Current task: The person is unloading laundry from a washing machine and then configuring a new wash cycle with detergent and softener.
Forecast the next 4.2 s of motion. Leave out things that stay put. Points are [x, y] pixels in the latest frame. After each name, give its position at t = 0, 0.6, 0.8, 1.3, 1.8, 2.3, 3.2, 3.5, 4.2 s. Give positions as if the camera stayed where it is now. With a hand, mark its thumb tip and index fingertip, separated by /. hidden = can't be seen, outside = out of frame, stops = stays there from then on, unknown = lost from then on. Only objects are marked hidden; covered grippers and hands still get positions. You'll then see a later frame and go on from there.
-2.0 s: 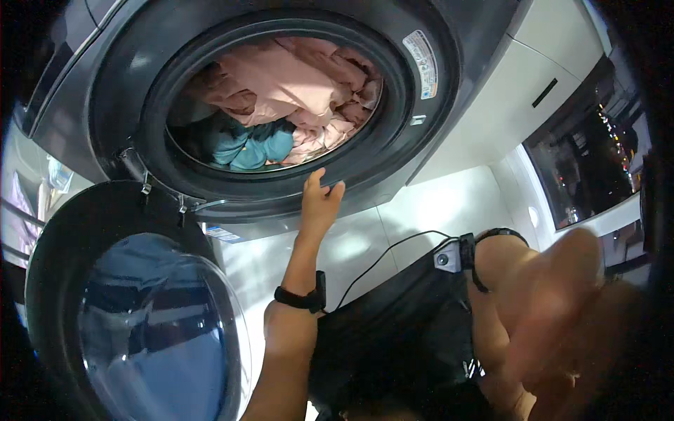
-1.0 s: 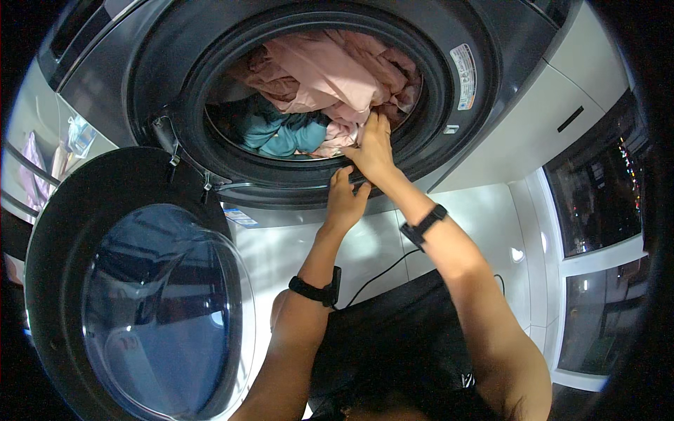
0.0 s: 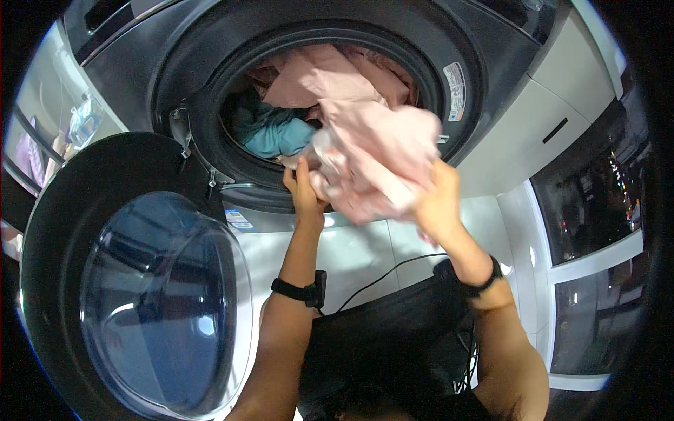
large pink bed sheet: [369, 147] [357, 181] [372, 171] [377, 175] [388, 171] [370, 178] [381, 256] [418, 289] hidden
left hand: [297, 156]/[308, 154] [342, 172]/[348, 169] [365, 180]/[365, 172] [383, 252]/[387, 247] [380, 164]/[399, 170] [401, 234]/[384, 230] outside unknown
right hand: [399, 179]/[398, 155] [394, 235]/[403, 185] [397, 187]/[409, 169] [416, 205]/[413, 180] [396, 279]/[404, 263] [334, 167]/[330, 126] [348, 200]/[349, 135] [407, 273]/[398, 278] unknown

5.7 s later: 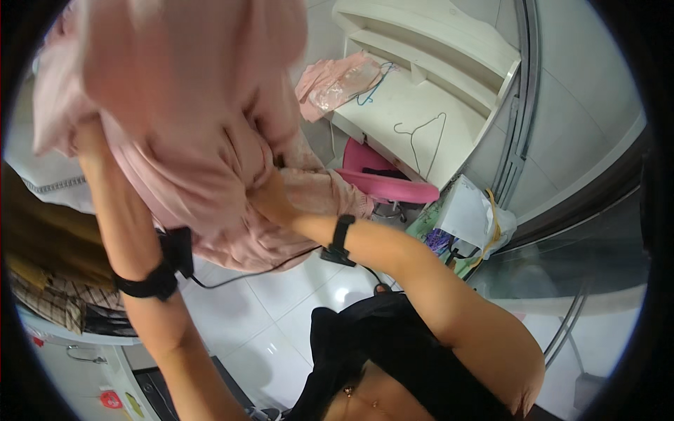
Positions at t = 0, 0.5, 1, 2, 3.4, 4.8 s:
large pink bed sheet: [195, 126] [349, 39] [391, 84] [391, 95] [316, 154] hidden
pink pillowcase with satin panel: [337, 84] [337, 84] [337, 84] [312, 80] [258, 157] hidden
small pink laundry piece: [184, 393] [184, 393] [184, 393] [184, 393] [184, 393] [195, 378]
left hand: [128, 82]/[122, 72] outside [381, 107]/[374, 105] [309, 103]/[293, 103] [252, 375]/[251, 373] outside
right hand: [241, 174]/[240, 150] outside [411, 119]/[437, 97] [412, 136]/[425, 126] [255, 278]/[244, 272] [207, 390]/[205, 384]

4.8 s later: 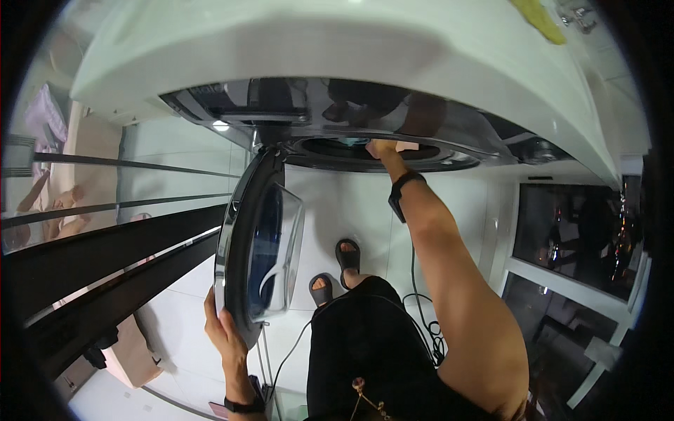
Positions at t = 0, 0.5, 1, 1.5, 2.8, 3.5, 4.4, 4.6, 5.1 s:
round washing machine door: [258, 250] [258, 247] [279, 245] [262, 257] [376, 228] [401, 154] [414, 154] stops
small pink laundry piece: [402, 146] [382, 133] [400, 122] [374, 129] [414, 156] hidden hidden hidden hidden
detergent drawer: [242, 107] [242, 107] [242, 107] [242, 107] [242, 107] [242, 107] [240, 122] [258, 116] [284, 153]
left hand: [221, 306]/[214, 284] [220, 320]/[216, 304] [250, 314]/[233, 290] [234, 360]/[215, 343] [372, 230]/[358, 229] [390, 166]/[408, 145] [256, 134]/[275, 129] [217, 93]/[263, 92] [245, 170]/[273, 149]
right hand: [363, 129]/[373, 125] [367, 112]/[374, 109] [392, 103]/[392, 101] [358, 104]/[366, 103] [479, 234]/[477, 219] [457, 186]/[443, 155] [498, 198]/[483, 189] [515, 192]/[502, 180] [493, 179]/[472, 165]

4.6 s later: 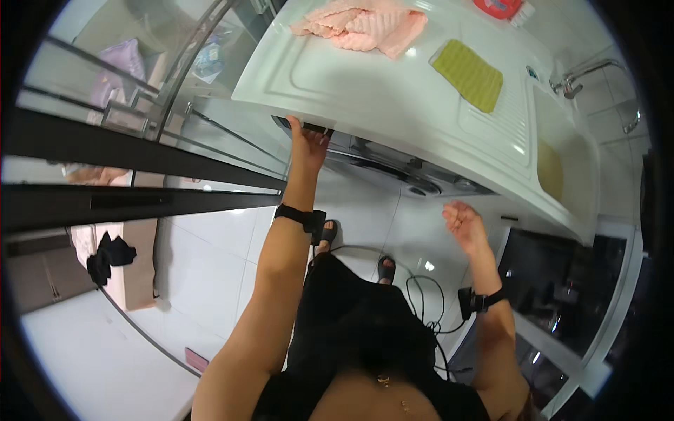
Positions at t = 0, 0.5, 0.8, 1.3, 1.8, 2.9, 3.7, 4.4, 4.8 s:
detergent drawer: [305, 127] [310, 151] [307, 154] [305, 153] [305, 152] [305, 146] stops
white cabinet door with black handle: hidden hidden hidden hidden hidden hidden [507, 212] [513, 244] [517, 257]
white cabinet door with black handle: [493, 213] [493, 213] [493, 213] [493, 213] [493, 213] [493, 213] [493, 213] [493, 213] [479, 180]
left hand: [287, 113]/[311, 115] [292, 154]/[309, 148] [293, 163]/[306, 159] [286, 147]/[279, 135] [281, 138]/[281, 138] [277, 188]/[272, 169] [446, 267]/[457, 253] [487, 240]/[496, 235] [488, 211]/[487, 208]
right hand: [457, 209]/[452, 200] [413, 184]/[405, 176] [372, 181]/[369, 169] [325, 182]/[324, 168] [323, 187]/[321, 169] [385, 202]/[389, 184] [489, 209]/[498, 207] [496, 261]/[501, 265] [516, 277]/[515, 280]

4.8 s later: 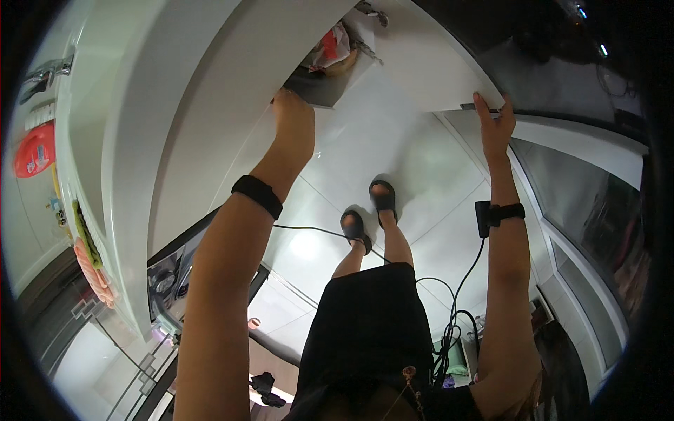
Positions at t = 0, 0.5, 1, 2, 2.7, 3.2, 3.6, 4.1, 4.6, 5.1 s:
white cabinet door with black handle: [442, 63] [444, 60] [418, 51] stops
white cabinet door with black handle: [226, 147] [288, 184] [271, 219] [191, 344] stops
white detergent bottle: hidden [293, 109] [292, 112] [320, 284] outside [162, 402] [147, 388] [144, 377] [143, 368] [148, 372]
purple bottle cap: hidden [275, 104] [273, 104] [314, 241] outside [158, 406] [147, 380] [146, 368] [128, 310] [128, 313]
small white inner cap: hidden hidden hidden hidden hidden hidden hidden hidden [158, 330] [159, 350]
left hand: [295, 122]/[295, 115] [336, 202]/[335, 197] [325, 287]/[316, 277] [327, 290]/[306, 256] [208, 418]/[170, 414] [174, 395]/[160, 387] [158, 371]/[148, 360] [155, 363]/[143, 351] [133, 307]/[119, 302] [166, 353]/[151, 346]
right hand: [474, 94]/[485, 94] [466, 110]/[484, 107] [303, 133]/[319, 106] [371, 258]/[384, 225] outside/[231, 389] [195, 397]/[182, 368] [179, 377]/[167, 356] [174, 365]/[164, 344] [172, 357]/[164, 337] [176, 363]/[170, 342]

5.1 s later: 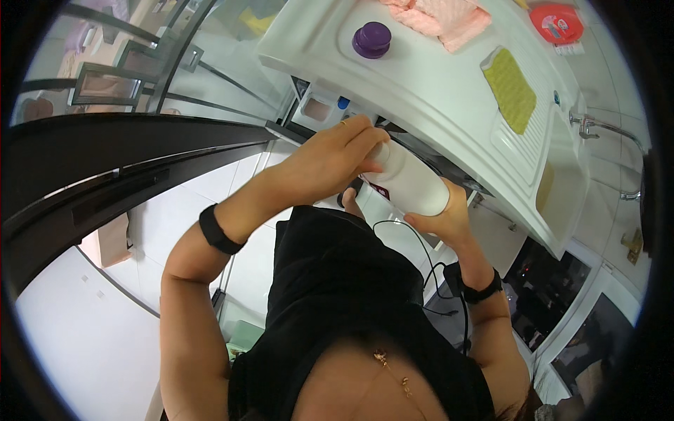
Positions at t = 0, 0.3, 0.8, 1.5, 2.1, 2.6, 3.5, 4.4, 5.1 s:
white detergent bottle: [409, 181] [405, 172] [400, 160] [390, 142] [381, 132] [382, 132] [377, 126] [388, 135] [386, 186]
small white inner cap: [375, 154] [364, 146] [352, 129] [258, 152] [267, 160] [270, 161] [273, 163] [316, 103] [346, 165]
left hand: [366, 166]/[384, 137] [382, 156]/[371, 136] [366, 141]/[365, 113] [266, 155]/[262, 142] [276, 164]/[272, 150] [279, 166]/[275, 152] [282, 167]/[276, 155] [317, 115]/[312, 95] [345, 181]/[350, 148]
right hand: [404, 214]/[412, 185] [400, 205]/[407, 178] [398, 193]/[406, 170] [389, 171]/[398, 156] [381, 161]/[393, 147] [383, 159]/[400, 144] [376, 153]/[390, 138] [388, 169]/[398, 140] [386, 224]/[402, 185]

